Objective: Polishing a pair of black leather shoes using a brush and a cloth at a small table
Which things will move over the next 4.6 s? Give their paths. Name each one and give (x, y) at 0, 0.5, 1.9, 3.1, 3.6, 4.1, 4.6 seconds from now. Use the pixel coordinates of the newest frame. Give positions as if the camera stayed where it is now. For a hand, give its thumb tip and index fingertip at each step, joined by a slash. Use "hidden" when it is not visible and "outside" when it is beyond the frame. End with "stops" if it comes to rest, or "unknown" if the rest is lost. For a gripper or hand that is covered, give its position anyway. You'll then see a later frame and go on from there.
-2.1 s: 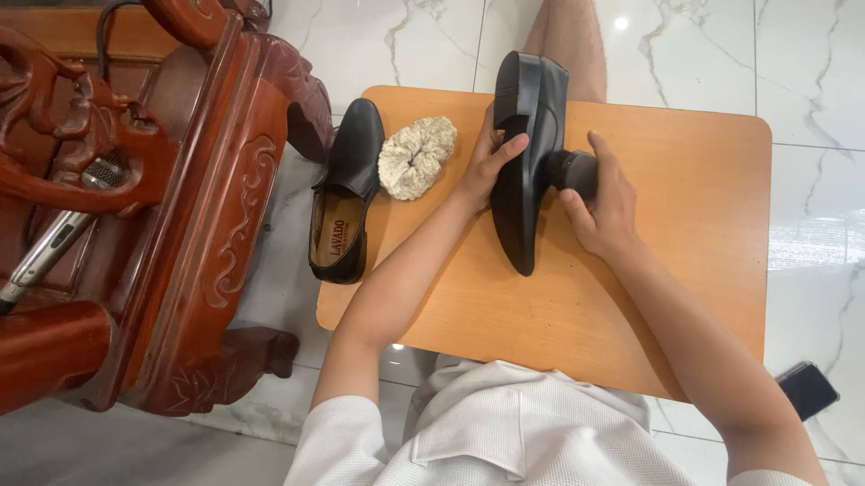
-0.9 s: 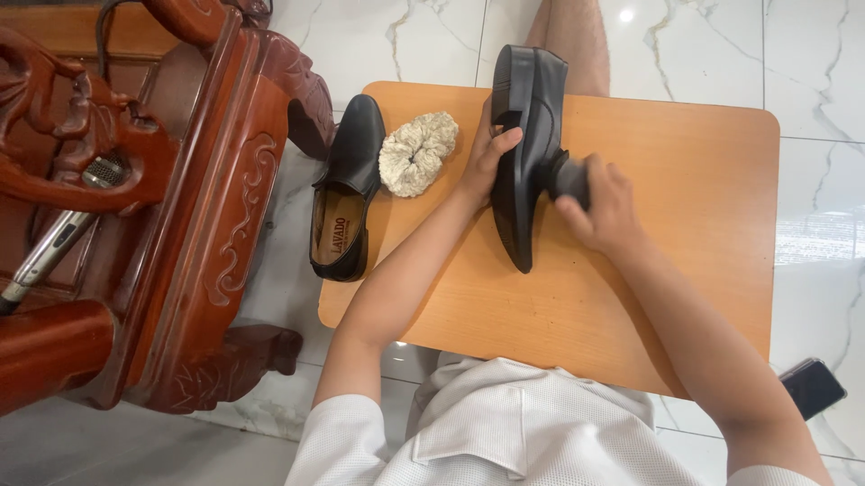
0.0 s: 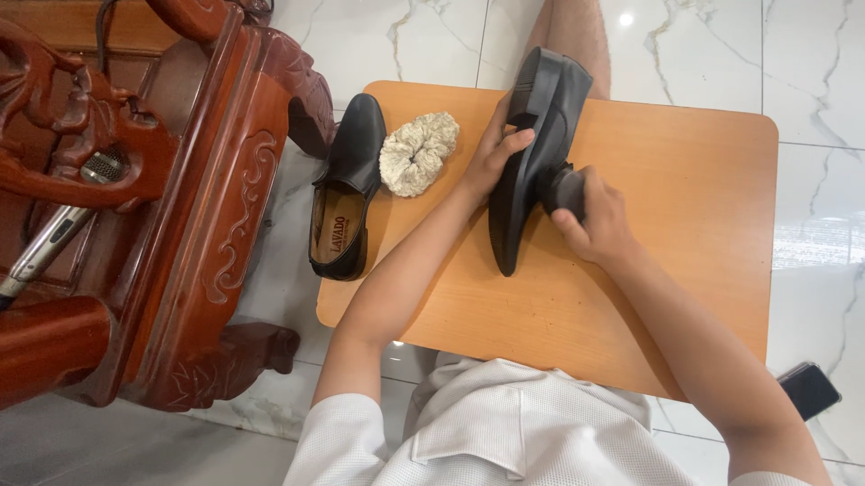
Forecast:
black leather shoe: (532, 158) (534, 160) (522, 149) (530, 152) (500, 151) (508, 147) (508, 142)
black shoe brush: (564, 190) (564, 193) (570, 160) (548, 203) (540, 187) (558, 174) (532, 197)
left hand: (525, 131)/(519, 84) (532, 133)/(526, 84) (509, 128)/(505, 91) (523, 127)/(516, 91) (477, 128)/(496, 102) (489, 130)/(502, 93) (485, 124)/(513, 122)
right hand: (553, 214)/(573, 186) (548, 214)/(572, 187) (563, 171)/(584, 154) (532, 224)/(551, 190) (525, 202)/(551, 181) (547, 196)/(554, 174) (533, 212)/(530, 205)

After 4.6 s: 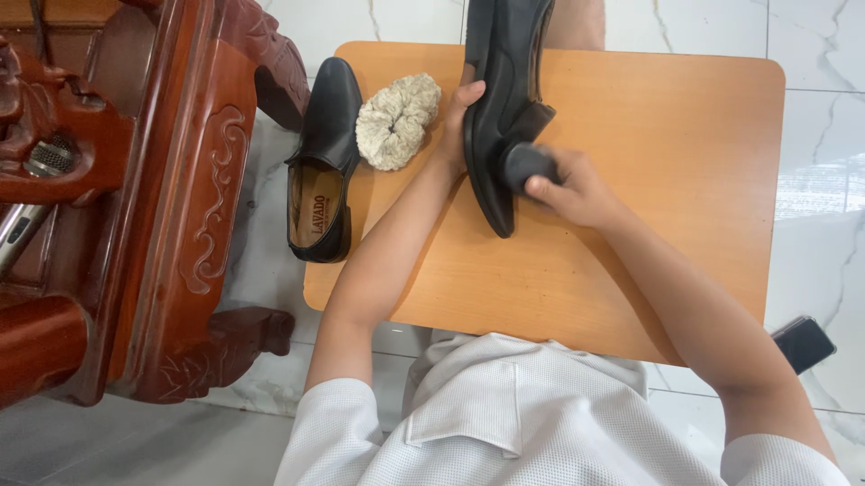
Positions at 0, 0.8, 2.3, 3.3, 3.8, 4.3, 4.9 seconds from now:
black leather shoe: (501, 105) (501, 113) (504, 125) (506, 168) (507, 170) (506, 169) (504, 176)
black shoe brush: (527, 166) (516, 208) (548, 163) (561, 183) (589, 126) (590, 137) (589, 148)
left hand: (475, 87)/(506, 83) (492, 94)/(491, 59) (466, 94)/(506, 59) (536, 146)/(543, 81) (535, 147)/(547, 82) (529, 141)/(545, 82) (533, 154)/(552, 95)
right hand: (528, 183)/(526, 175) (520, 190)/(530, 200) (568, 149)/(570, 167) (569, 166)/(577, 183) (618, 105)/(604, 142) (615, 107)/(593, 125) (617, 124)/(601, 116)

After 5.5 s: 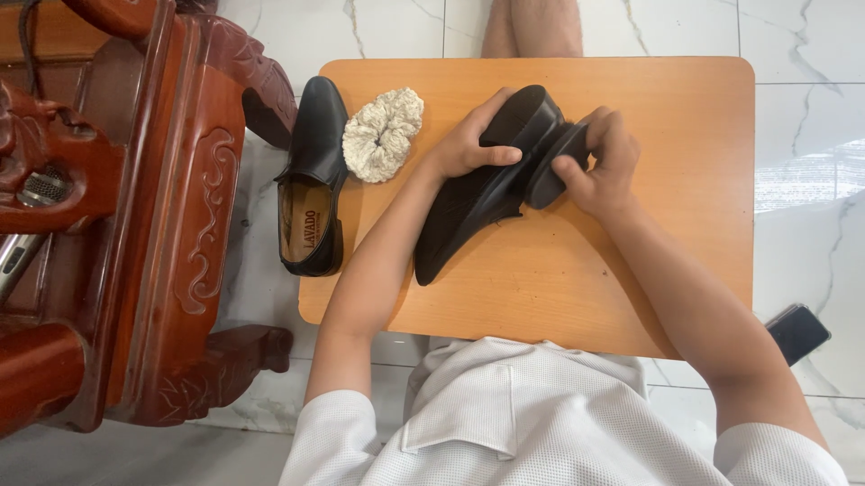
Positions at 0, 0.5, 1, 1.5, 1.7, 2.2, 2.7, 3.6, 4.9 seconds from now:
black shoe brush: (554, 165) (543, 176) (531, 181) (517, 189) (523, 184) (543, 157) (571, 119) (571, 119) (592, 113)
left hand: (514, 159)/(531, 101) (514, 151)/(522, 101) (513, 147)/(521, 100) (510, 144)/(518, 99) (510, 141)/(519, 96) (514, 145)/(520, 97) (514, 151)/(522, 100) (509, 159)/(527, 104) (491, 150)/(524, 111)
right hand: (554, 152)/(591, 148) (541, 161)/(583, 172) (517, 202)/(569, 176) (504, 230)/(552, 183) (511, 234)/(560, 176) (522, 201)/(575, 154) (554, 144)/(598, 128) (569, 138)/(594, 113) (641, 115)/(590, 93)

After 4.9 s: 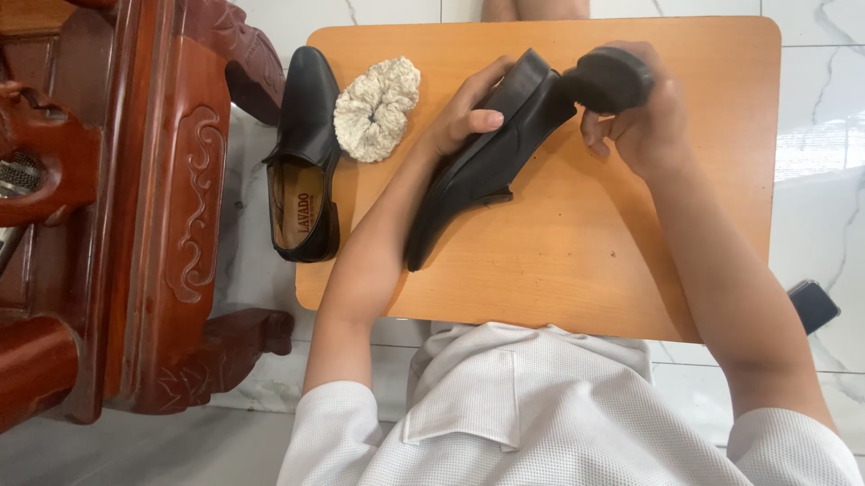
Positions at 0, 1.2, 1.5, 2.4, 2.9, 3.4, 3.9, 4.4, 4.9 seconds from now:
black leather shoe: (489, 154) (493, 166) (492, 166) (480, 148) (492, 151) (483, 164) (469, 161) (463, 166) (478, 166)
black shoe brush: (608, 80) (587, 82) (587, 84) (598, 85) (607, 81) (567, 91) (528, 142) (514, 160) (539, 131)
left hand: (495, 123)/(532, 77) (503, 138)/(542, 94) (502, 138)/(541, 96) (472, 108)/(516, 83) (497, 82)/(527, 41) (496, 105)/(538, 51) (502, 80)/(525, 52) (498, 83)/(524, 56) (494, 87)/(523, 52)
right hand: (665, 81)/(606, 55) (622, 74)/(588, 76) (622, 71)/(588, 85) (658, 71)/(575, 91) (663, 67)/(574, 92) (548, 133)/(591, 48) (495, 200)/(521, 102) (479, 212)/(523, 111) (509, 184)/(564, 121)

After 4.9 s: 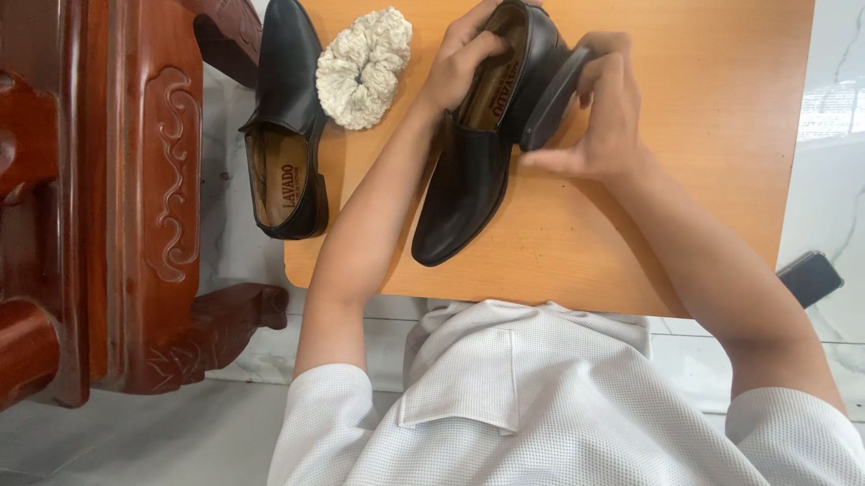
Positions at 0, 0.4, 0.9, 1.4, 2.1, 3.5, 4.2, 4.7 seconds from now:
black leather shoe: (480, 138) (478, 136) (471, 133) (476, 135) (483, 112) (492, 109) (492, 109) (502, 110)
black shoe brush: (549, 99) (535, 120) (503, 184) (512, 176) (526, 135) (543, 113) (541, 108) (557, 101)
left hand: (498, 49)/(531, 6) (494, 44)/(520, 9) (493, 42)/(528, 1) (498, 42)/(529, 6) (497, 14)/outside (494, 4)/outside (499, 8)/outside (496, 12)/outside
right hand: (514, 158)/(576, 87) (503, 184)/(555, 65) (494, 240)/(532, 165) (503, 231)/(544, 159) (509, 186)/(543, 83) (510, 174)/(574, 98) (524, 159)/(550, 74) (538, 154)/(568, 61)

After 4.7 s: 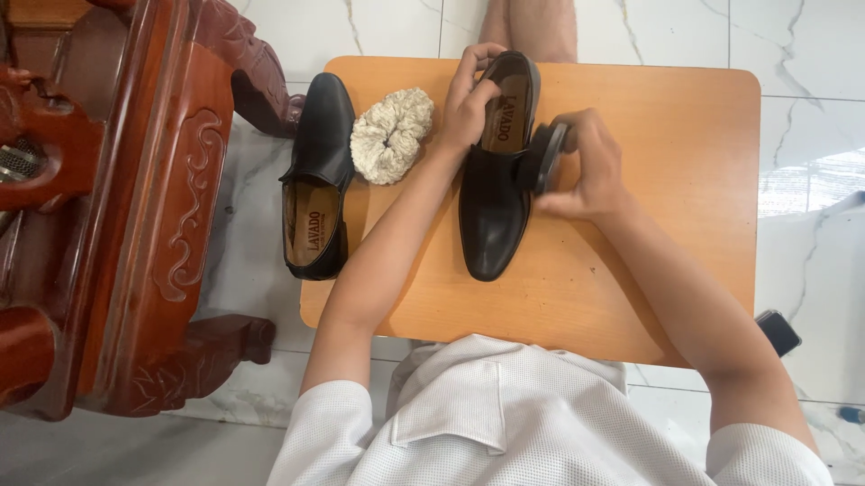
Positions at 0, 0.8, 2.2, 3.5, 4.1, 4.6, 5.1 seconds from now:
black leather shoe: (499, 165) (503, 154) (511, 109) (493, 97) (486, 91) (491, 86) (498, 87)
black shoe brush: (545, 158) (565, 133) (572, 129) (558, 148) (548, 153) (552, 141) (543, 162)
left hand: (496, 88)/(505, 54) (467, 78)/(492, 45) (464, 60)/(494, 45) (452, 60)/(478, 38) (432, 60)/(463, 42) (436, 64)/(448, 44) (442, 64)/(458, 44)
right hand: (529, 199)/(554, 127) (541, 152)/(581, 132) (565, 148)/(585, 129) (539, 169)/(576, 139) (521, 176)/(570, 137) (523, 162)/(574, 127) (517, 204)/(564, 149)

